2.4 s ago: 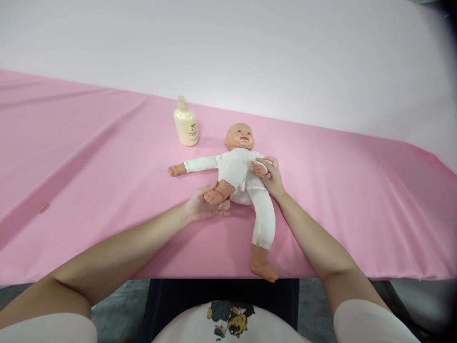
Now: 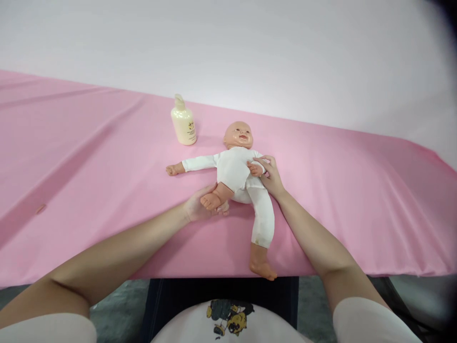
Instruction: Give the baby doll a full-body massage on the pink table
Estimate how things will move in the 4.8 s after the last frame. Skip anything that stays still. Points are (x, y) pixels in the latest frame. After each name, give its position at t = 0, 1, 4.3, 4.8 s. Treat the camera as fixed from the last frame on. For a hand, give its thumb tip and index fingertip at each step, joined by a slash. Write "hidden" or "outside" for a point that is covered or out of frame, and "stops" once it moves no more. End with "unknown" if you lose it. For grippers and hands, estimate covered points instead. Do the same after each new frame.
left hand: (218, 182)/(219, 201) (186, 261)/(219, 260) (211, 235)/(227, 245) (217, 190)/(228, 207)
right hand: (259, 173)/(253, 160) (275, 157)/(272, 161) (266, 161)/(266, 162) (259, 169)/(255, 161)

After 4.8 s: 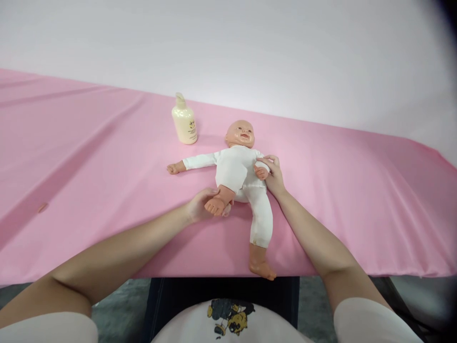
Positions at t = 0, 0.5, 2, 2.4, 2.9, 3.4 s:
right hand: (260, 168)/(256, 160) (265, 164)/(266, 160) (257, 169)/(254, 161) (257, 172)/(252, 162) (269, 164)/(270, 161) (259, 169)/(255, 163)

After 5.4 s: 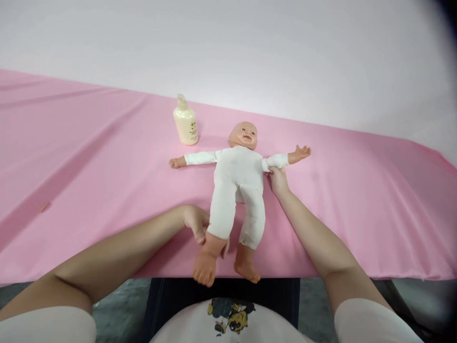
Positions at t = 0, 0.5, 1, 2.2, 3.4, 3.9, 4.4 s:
left hand: (201, 245)/(223, 255) (210, 206)/(226, 220) (222, 192)/(235, 205) (211, 188)/(224, 206) unknown
right hand: (268, 167)/(267, 162) (267, 168)/(266, 164) (259, 171)/(255, 164) (265, 168)/(263, 165) (267, 168)/(265, 166) unknown

